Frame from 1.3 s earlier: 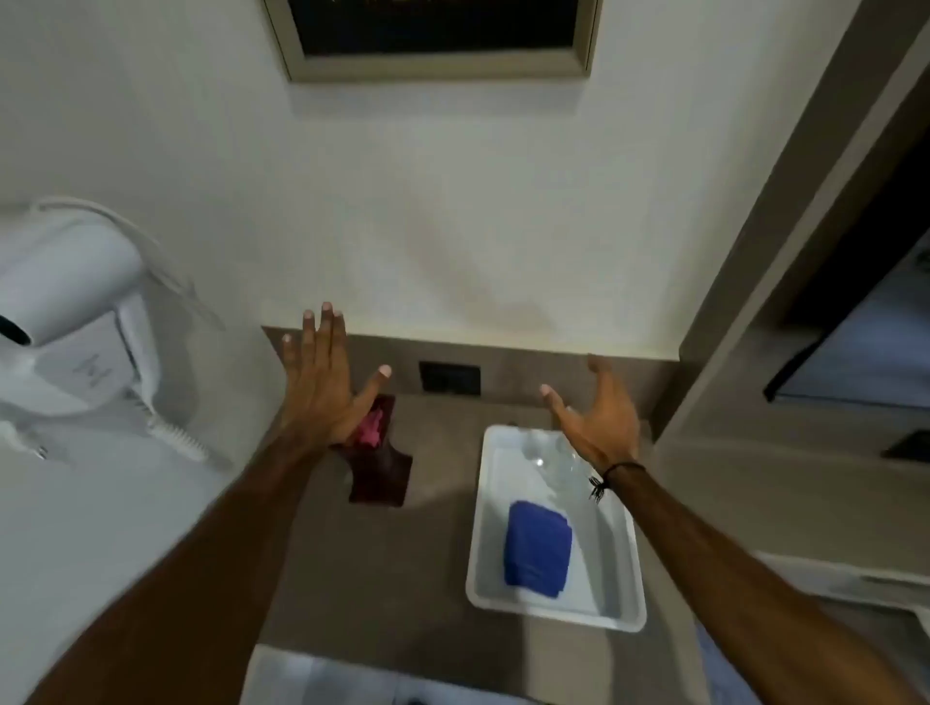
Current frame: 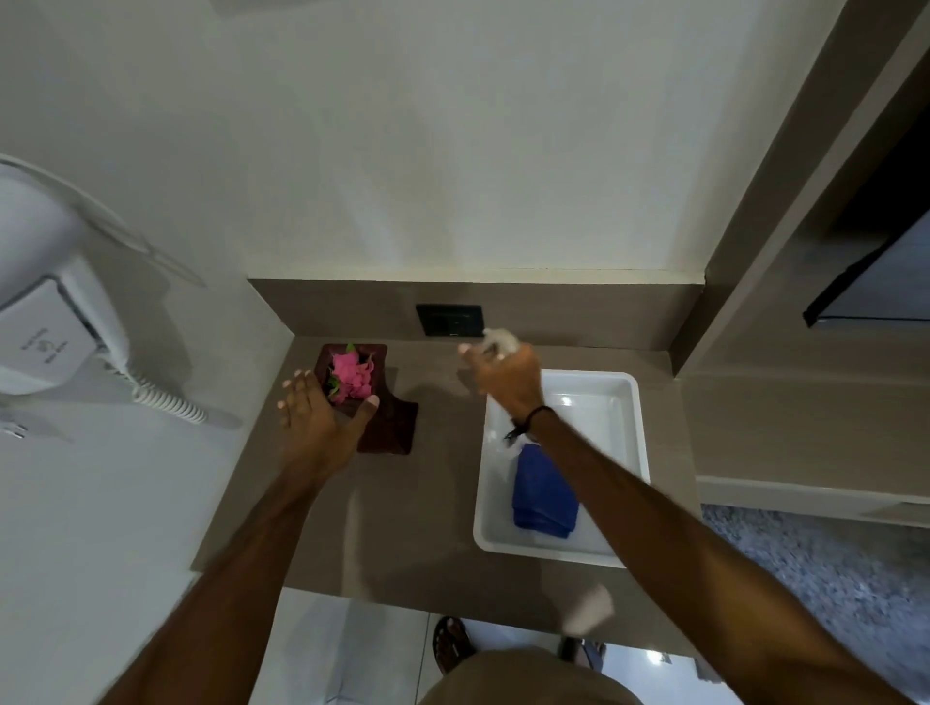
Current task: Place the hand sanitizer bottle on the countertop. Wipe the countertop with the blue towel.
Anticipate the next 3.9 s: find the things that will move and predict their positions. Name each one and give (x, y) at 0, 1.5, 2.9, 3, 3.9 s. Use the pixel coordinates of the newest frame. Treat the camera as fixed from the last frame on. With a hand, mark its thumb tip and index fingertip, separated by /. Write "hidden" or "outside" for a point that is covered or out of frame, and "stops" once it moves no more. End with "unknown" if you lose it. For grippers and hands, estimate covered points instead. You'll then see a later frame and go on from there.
clear hand sanitizer bottle: (500, 352) (583, 403) stops
blue towel: (543, 493) (456, 406) (410, 421) (410, 421) (403, 408)
right hand: (465, 351)/(476, 363) (451, 410)/(460, 406) (418, 438)/(417, 438) (417, 437)/(415, 440) (411, 427)/(409, 426)

